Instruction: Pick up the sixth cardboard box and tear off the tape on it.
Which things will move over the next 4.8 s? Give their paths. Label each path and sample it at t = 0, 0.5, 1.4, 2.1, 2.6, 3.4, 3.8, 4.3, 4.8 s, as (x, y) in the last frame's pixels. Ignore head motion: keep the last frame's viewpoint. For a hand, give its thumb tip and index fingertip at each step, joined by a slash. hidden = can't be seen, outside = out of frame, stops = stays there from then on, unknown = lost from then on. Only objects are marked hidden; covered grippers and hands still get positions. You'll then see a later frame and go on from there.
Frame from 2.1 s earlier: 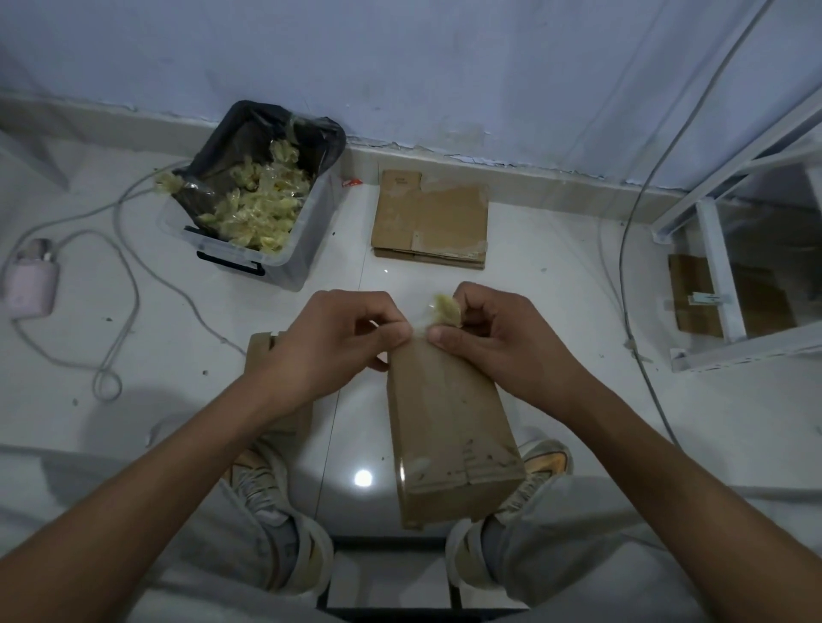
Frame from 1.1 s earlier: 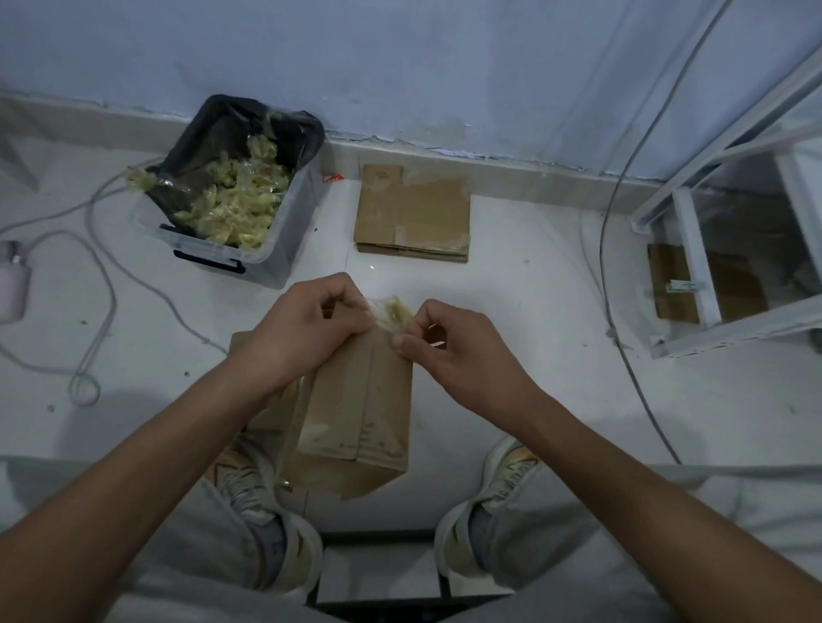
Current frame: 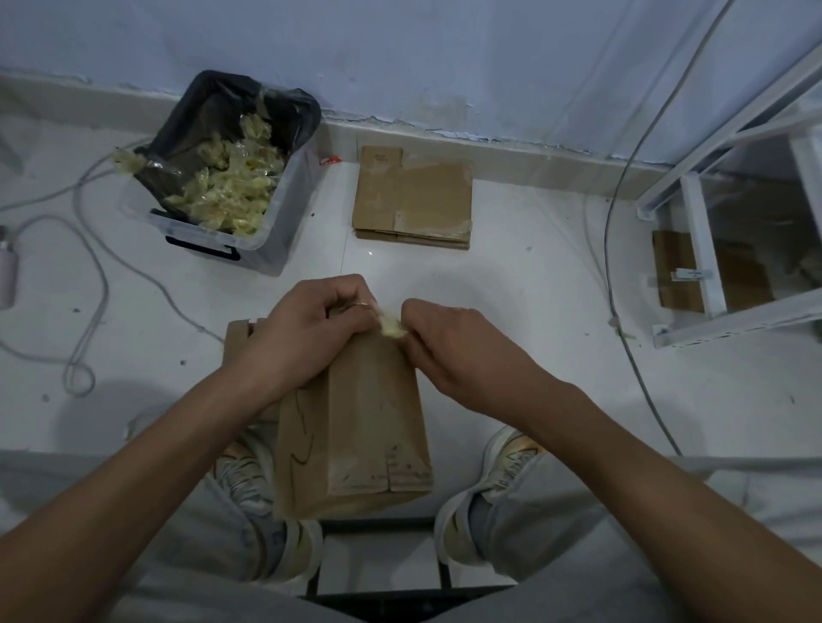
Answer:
cardboard box marked 2-2: (357, 424) (281, 465) (368, 397) (386, 398) (361, 406) (346, 413) (361, 433) (373, 425) (362, 413)
crumpled yellowish tape: (390, 325) (370, 365) (358, 294) (377, 304) (361, 296) (387, 295) (405, 317) stops
left hand: (374, 308)/(379, 326) (371, 347)/(388, 363) (369, 292)/(374, 290) (382, 301)/(392, 298) (368, 296)/(385, 298) (382, 290)/(396, 309) (397, 313)/(409, 331) (396, 307)/(413, 317) (401, 301)/(407, 318)
right hand: (399, 333)/(416, 341) (400, 372)/(414, 383) (427, 306)/(423, 308) (438, 321)/(437, 325) (479, 264)/(485, 270) (410, 315)/(411, 285) (460, 289)/(437, 295) (409, 321)/(414, 314) (404, 317)/(413, 312)

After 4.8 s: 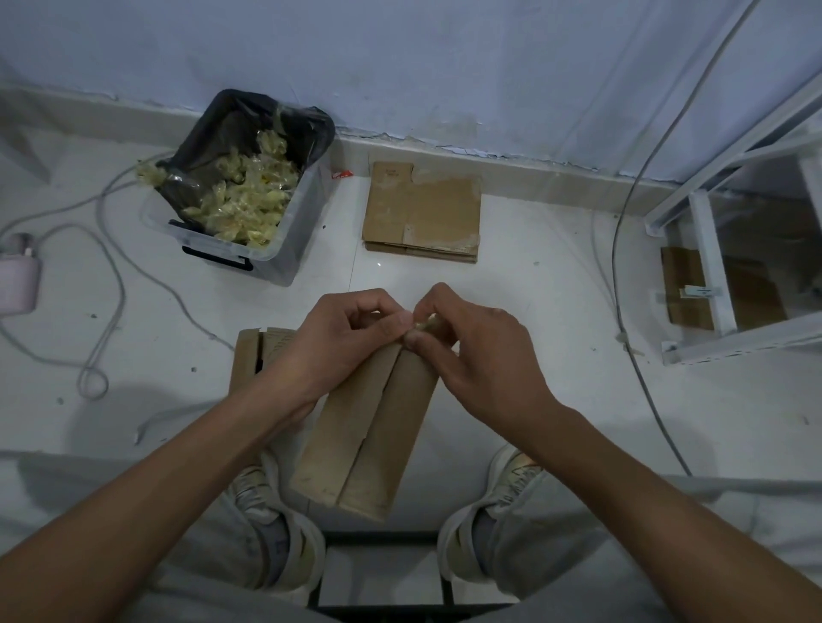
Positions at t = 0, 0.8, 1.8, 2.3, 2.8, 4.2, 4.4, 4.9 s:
cardboard box marked 2-2: (367, 424) (376, 389) (396, 359) (405, 358) (403, 334) (374, 339) (310, 329) (188, 283)
crumpled yellowish tape: (416, 329) (428, 319) (437, 311) (427, 309) (424, 310) (389, 286) (372, 216) (251, 190)
left hand: (407, 315)/(413, 331) (416, 319)/(412, 298) (421, 367)/(428, 287) (426, 375)/(431, 285) (426, 377)/(400, 248) (387, 397)/(368, 249) (329, 385)/(302, 226) (223, 297)/(130, 215)
right hand: (410, 330)/(418, 325) (431, 321)/(432, 325) (448, 297)/(445, 295) (436, 311)/(443, 307) (429, 320)/(427, 304) (390, 283)/(396, 291) (366, 208)/(368, 227) (266, 194)/(247, 189)

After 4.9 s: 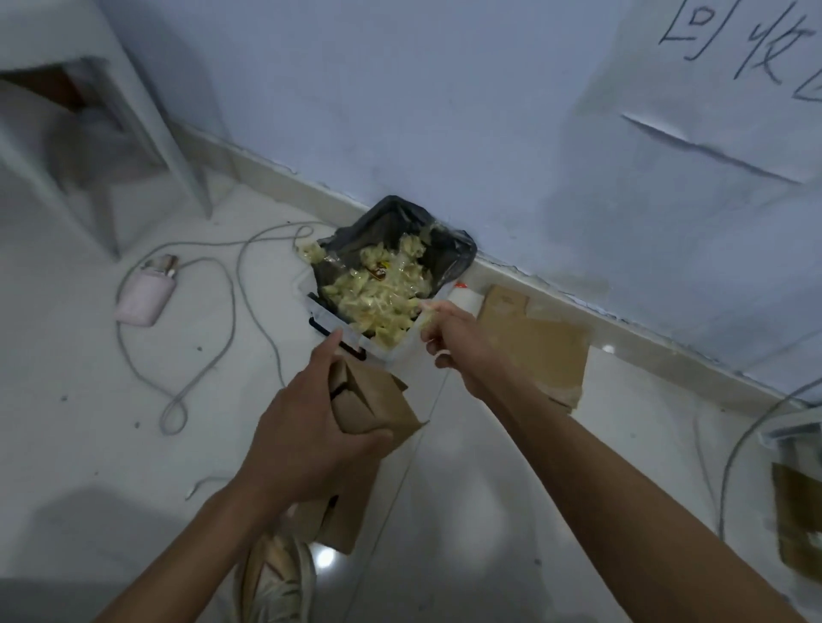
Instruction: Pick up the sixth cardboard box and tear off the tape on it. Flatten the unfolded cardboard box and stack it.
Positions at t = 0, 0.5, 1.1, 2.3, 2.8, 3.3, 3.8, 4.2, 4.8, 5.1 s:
cardboard box marked 2-2: (366, 409) (322, 401) (430, 450) (558, 532) (545, 487) (607, 451) (607, 473) (589, 499) (582, 494) (583, 491)
crumpled yellowish tape: (421, 311) (373, 288) hidden hidden hidden hidden hidden hidden hidden hidden
left hand: (395, 435)/(338, 324) (348, 407)/(299, 334) (472, 399)/(397, 326) (557, 449)/(568, 455) (523, 483)/(471, 449) (508, 451)/(536, 429) (570, 541)/(566, 426) (537, 542)/(581, 444) (532, 535)/(552, 433) (520, 520)/(541, 422)
right hand: (434, 320)/(417, 308) (363, 283)/(377, 269) (484, 357)/(466, 375) (583, 510)/(597, 467) (618, 478)/(603, 465) (675, 467)/(654, 458) (681, 492)/(653, 465) (628, 491)/(634, 480) (652, 484)/(661, 520) (627, 473)/(620, 542)

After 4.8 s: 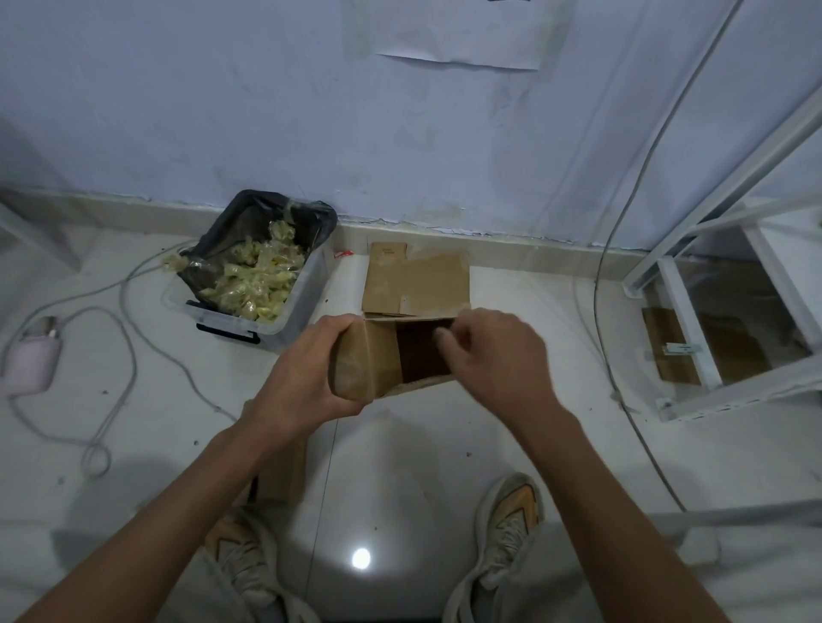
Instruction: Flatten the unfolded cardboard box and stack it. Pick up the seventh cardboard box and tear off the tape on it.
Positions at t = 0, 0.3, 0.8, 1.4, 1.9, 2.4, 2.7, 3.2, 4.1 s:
cardboard box marked 2-2: (396, 357) (389, 352) (398, 333) (413, 268) (416, 278) stops
cardboard box with white labels: (277, 465) (277, 465) (277, 465) (277, 465) (277, 465) (277, 465) (257, 447) (325, 426) (413, 433)
left hand: (375, 405)/(362, 321) (368, 400)/(356, 318) (356, 324)/(372, 327) (393, 280)/(380, 249) (397, 284)/(390, 262) (335, 317)/(339, 306) (247, 400)/(233, 390) (327, 427)/(308, 407) (383, 407)/(388, 409)
right hand: (440, 328)/(459, 352) (403, 322)/(409, 372) (438, 321)/(459, 302) (439, 274)/(450, 263) (439, 289)/(450, 281) (359, 345)/(373, 347) (258, 426)/(302, 420) (325, 418)/(357, 402) (442, 403)/(446, 354)

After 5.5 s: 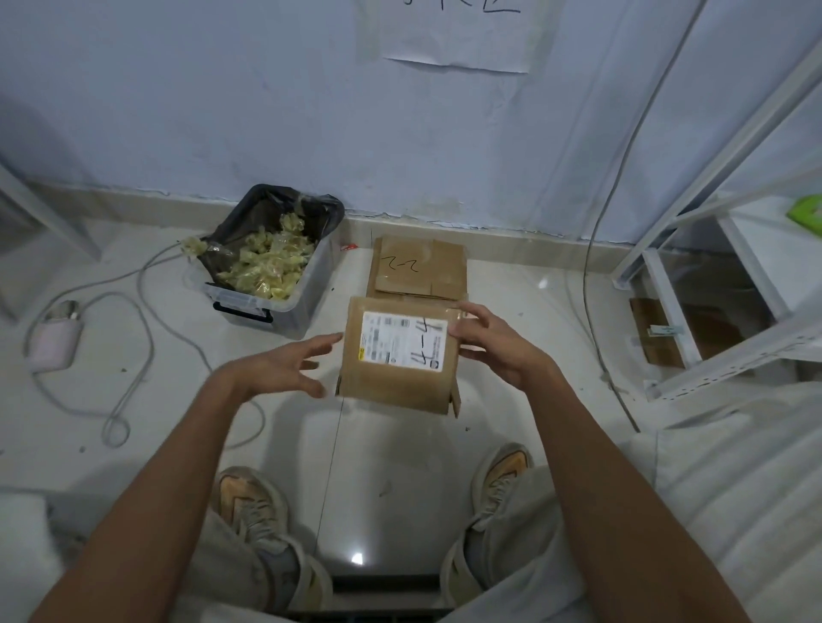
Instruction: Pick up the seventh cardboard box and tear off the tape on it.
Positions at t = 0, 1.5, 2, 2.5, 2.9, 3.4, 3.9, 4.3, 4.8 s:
cardboard box with white labels: (401, 356) (346, 320) (348, 354) (349, 380) (352, 370) (337, 368) (341, 367) stops
left hand: (329, 396)/(347, 333) (385, 351)/(365, 252) (379, 377)/(368, 252) (375, 386)/(373, 271) (383, 373)/(378, 262) (365, 374)/(366, 260) (369, 375)/(374, 262) (363, 383)/(372, 268) (368, 375)/(379, 269)
right hand: (446, 329)/(453, 309) (380, 310)/(391, 255) (396, 294)/(390, 287) (402, 311)/(397, 309) (400, 310)/(392, 305) (413, 320)/(402, 319) (388, 306)/(379, 300) (398, 313)/(396, 319) (386, 318)/(381, 314)

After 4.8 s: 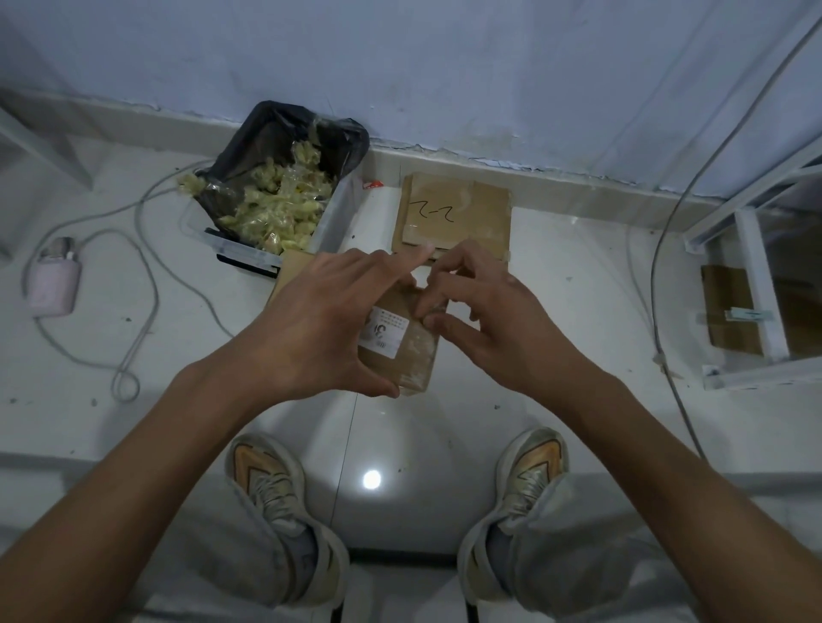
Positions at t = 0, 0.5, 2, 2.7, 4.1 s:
cardboard box with white labels: (366, 325) (382, 333) (364, 326) (393, 406) (496, 425)
left hand: (400, 396)/(420, 252) (392, 400)/(424, 258) (422, 380)/(398, 273) (424, 345)/(410, 303) (408, 328)/(417, 339)
right hand: (426, 318)/(419, 312) (448, 313)/(446, 324) (449, 275)/(470, 324) (437, 317)/(453, 345) (458, 301)/(472, 308)

